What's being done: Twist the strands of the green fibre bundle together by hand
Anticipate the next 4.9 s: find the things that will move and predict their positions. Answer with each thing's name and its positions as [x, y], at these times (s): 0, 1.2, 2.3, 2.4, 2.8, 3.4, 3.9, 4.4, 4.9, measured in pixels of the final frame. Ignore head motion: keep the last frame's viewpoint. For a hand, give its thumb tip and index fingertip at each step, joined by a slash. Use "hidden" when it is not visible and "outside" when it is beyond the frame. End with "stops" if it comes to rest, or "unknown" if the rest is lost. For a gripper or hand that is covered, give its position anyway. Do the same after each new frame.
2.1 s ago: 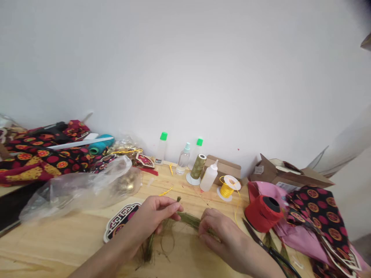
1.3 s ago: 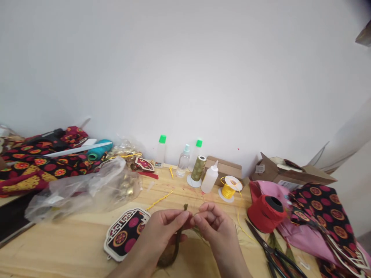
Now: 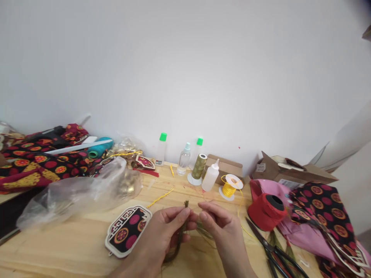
green fibre bundle: [180, 232] [184, 239] [188, 245] [201, 241] [196, 265] [170, 231] [147, 220] [150, 220] [172, 230]
left hand: [193, 209]/[197, 213] [198, 217]/[199, 233] [199, 230]/[196, 257] [201, 246]/[202, 271] [201, 225]/[214, 244] [168, 196]/[166, 202] [150, 184]/[146, 183] [153, 185]/[152, 183] [184, 203]/[188, 206]
right hand: [199, 213]/[197, 207] [195, 219]/[197, 222] [204, 227]/[202, 227] [212, 220]/[211, 222] [198, 231]/[196, 236] [200, 216]/[196, 215] [171, 258]/[172, 253] [204, 210]/[205, 221] [208, 204]/[211, 202]

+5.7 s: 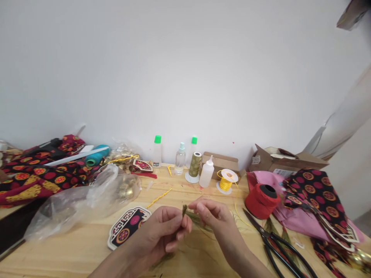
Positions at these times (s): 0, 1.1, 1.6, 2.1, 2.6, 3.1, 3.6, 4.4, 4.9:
left hand: [185, 216]/[189, 232] [191, 210]/[193, 221] [190, 210]/[187, 226] [191, 213]/[186, 232] [192, 212]/[187, 232] [190, 208]/[187, 227] [192, 210]/[187, 229] [192, 209]/[191, 223] [191, 212]/[186, 231]
right hand: [196, 204]/[190, 211] [196, 207]/[193, 213] [196, 210]/[194, 208] [195, 212]/[195, 216] [199, 209]/[199, 218] [200, 202]/[202, 213] [194, 211]/[194, 209] [204, 196]/[202, 202] [195, 209]/[197, 218]

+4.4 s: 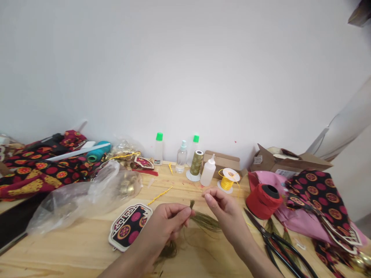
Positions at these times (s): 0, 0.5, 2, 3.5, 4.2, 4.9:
green fibre bundle: [179, 230] [179, 231] [177, 225] [153, 220] stops
left hand: [193, 207]/[192, 222] [193, 210]/[188, 229] [191, 205]/[194, 216] [158, 185]/[157, 183] [160, 185]/[160, 186] [160, 186]/[161, 186]
right hand: [206, 194]/[204, 201] [197, 207]/[198, 216] [198, 204]/[186, 192] outside/[196, 267] outside/[205, 272] [175, 258]/[183, 251]

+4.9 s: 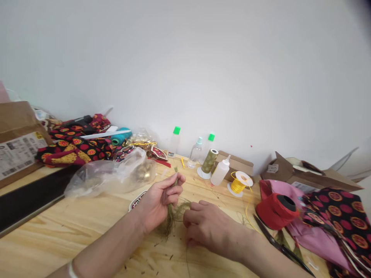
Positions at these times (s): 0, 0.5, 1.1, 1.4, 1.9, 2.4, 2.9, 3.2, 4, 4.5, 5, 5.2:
green fibre bundle: [171, 207] [171, 207] [185, 212] [196, 212] [197, 213] [185, 204] [163, 190] [156, 185] [197, 216] [199, 214] [200, 215] [203, 217]
left hand: [177, 176]/[178, 176] [177, 176]/[178, 176] [195, 190]/[200, 191] [203, 196]/[211, 197] [203, 198]/[211, 198] [185, 180]/[189, 180] [162, 163]/[165, 160] [155, 159]/[157, 154] [202, 198]/[206, 200] [205, 197]/[211, 198] [205, 199]/[212, 199] [210, 202]/[217, 210]
right hand: [185, 245]/[192, 241] [199, 233]/[199, 243] [209, 200]/[206, 211] [204, 204]/[201, 211] [203, 207]/[202, 214] [206, 227]/[206, 231] [191, 252]/[190, 247] [198, 254]/[201, 258] [215, 203]/[213, 208] [206, 208]/[203, 213] [207, 209]/[205, 213] [211, 205]/[210, 195]

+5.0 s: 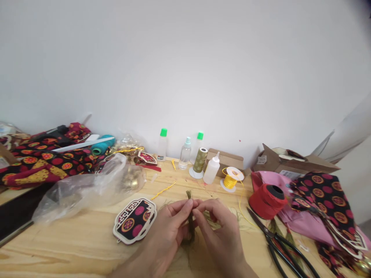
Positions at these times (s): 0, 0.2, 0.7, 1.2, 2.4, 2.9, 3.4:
green fibre bundle: [191, 219] [193, 221] [193, 226] [194, 232] [189, 201] [178, 214] [187, 222]
left hand: [194, 201]/[202, 201] [200, 204]/[208, 211] [203, 211]/[200, 232] [211, 218]/[202, 241] [171, 169]/[177, 168] [186, 205]/[186, 209] [201, 223]/[198, 231]
right hand: [198, 212]/[197, 216] [202, 207]/[200, 196] [203, 208]/[202, 233] [203, 217]/[202, 232] [203, 214]/[197, 232] [190, 211]/[189, 216] [192, 218]/[189, 213]

